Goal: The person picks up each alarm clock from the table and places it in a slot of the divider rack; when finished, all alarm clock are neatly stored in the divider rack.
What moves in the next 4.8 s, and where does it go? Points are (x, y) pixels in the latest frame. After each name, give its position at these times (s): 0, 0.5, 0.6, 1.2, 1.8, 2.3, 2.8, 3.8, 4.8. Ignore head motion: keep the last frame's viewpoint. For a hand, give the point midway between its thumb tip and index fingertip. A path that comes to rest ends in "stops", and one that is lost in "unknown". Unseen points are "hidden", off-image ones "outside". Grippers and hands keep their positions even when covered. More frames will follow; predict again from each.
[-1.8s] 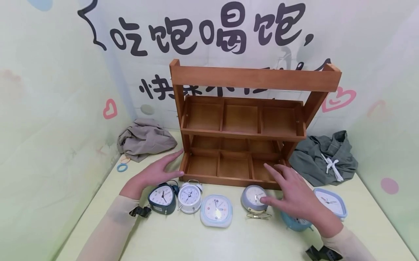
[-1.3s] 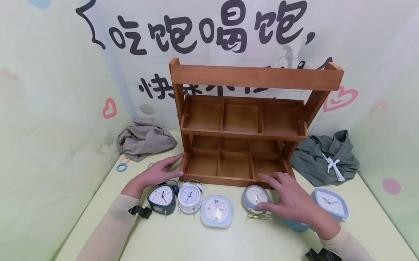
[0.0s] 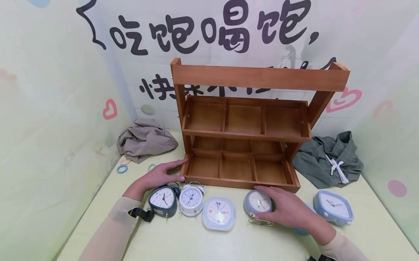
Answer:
round lavender-gray alarm clock: (259, 204) (260, 201) (259, 198) (233, 169) (209, 159) (204, 163) stops
right hand: (255, 203) (256, 200) (256, 197) (230, 170) (206, 160) (201, 163) (201, 165) (219, 163) (276, 190)

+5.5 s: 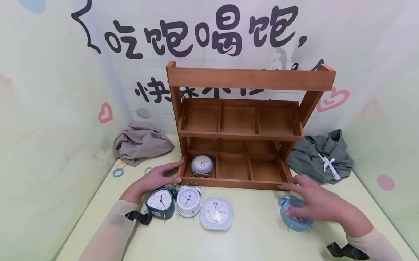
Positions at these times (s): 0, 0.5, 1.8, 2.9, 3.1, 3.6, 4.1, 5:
blue twin-bell alarm clock: (297, 214) (296, 213) (271, 209) (258, 191) (249, 177) (237, 163) (235, 164) (235, 166)
right hand: (283, 203) (292, 214) (267, 211) (254, 192) (245, 179) (233, 163) stops

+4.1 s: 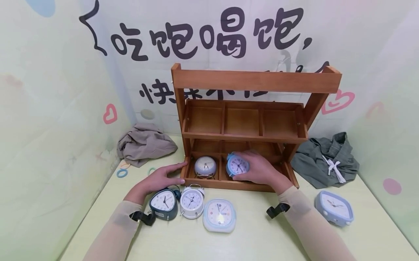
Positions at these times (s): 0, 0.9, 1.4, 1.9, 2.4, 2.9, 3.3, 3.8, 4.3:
right hand: (234, 166) (234, 166) (242, 162) (263, 173) (297, 184) (319, 194) (325, 205) (331, 205) (325, 204)

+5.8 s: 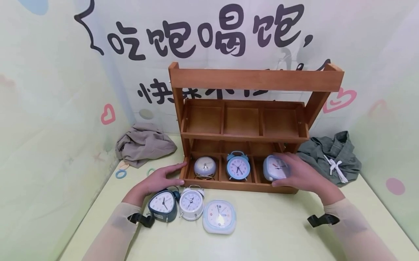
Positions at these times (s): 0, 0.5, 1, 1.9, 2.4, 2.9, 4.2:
periwinkle square alarm clock: (277, 169) (274, 171) (272, 173) stops
right hand: (273, 170) (269, 173) (268, 175) (270, 173) (271, 171) (258, 176) (220, 219)

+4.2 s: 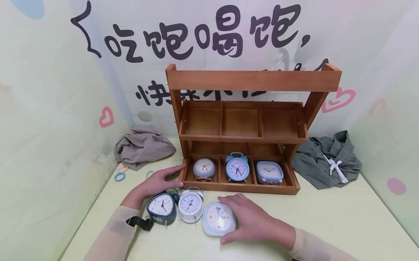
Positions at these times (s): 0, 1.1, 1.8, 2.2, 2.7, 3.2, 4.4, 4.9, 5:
pale blue rounded-square alarm clock: (219, 219) (220, 218) (225, 205) (224, 177) (215, 142) (205, 121) (199, 122) stops
right hand: (219, 220) (217, 220) (224, 207) (223, 179) (214, 143) (203, 122) (196, 121) stops

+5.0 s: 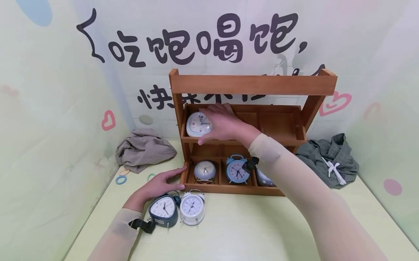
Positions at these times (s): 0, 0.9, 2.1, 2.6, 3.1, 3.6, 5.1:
white twin-bell alarm clock: (192, 208) (192, 208) (192, 207) (192, 207) (195, 208) (199, 210) (239, 122)
right hand: (199, 125) (200, 145) (190, 208) (191, 212) (192, 210) (196, 213) (238, 124)

